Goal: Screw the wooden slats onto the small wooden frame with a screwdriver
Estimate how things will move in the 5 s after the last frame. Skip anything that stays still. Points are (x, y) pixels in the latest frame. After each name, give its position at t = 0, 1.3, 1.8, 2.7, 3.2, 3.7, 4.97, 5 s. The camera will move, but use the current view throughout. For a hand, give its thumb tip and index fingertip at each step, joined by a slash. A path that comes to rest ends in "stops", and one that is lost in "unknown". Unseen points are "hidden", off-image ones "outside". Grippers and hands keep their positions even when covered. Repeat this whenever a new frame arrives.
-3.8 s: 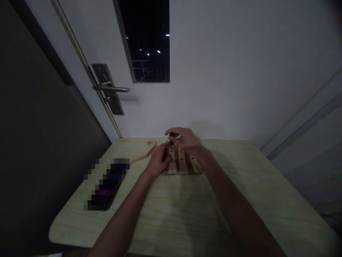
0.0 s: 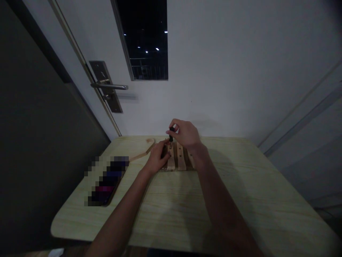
right hand: (168, 132)/(169, 130) (172, 134)/(163, 133) (166, 135)/(165, 132) (169, 133)/(167, 131) (169, 134)/(164, 131) stops

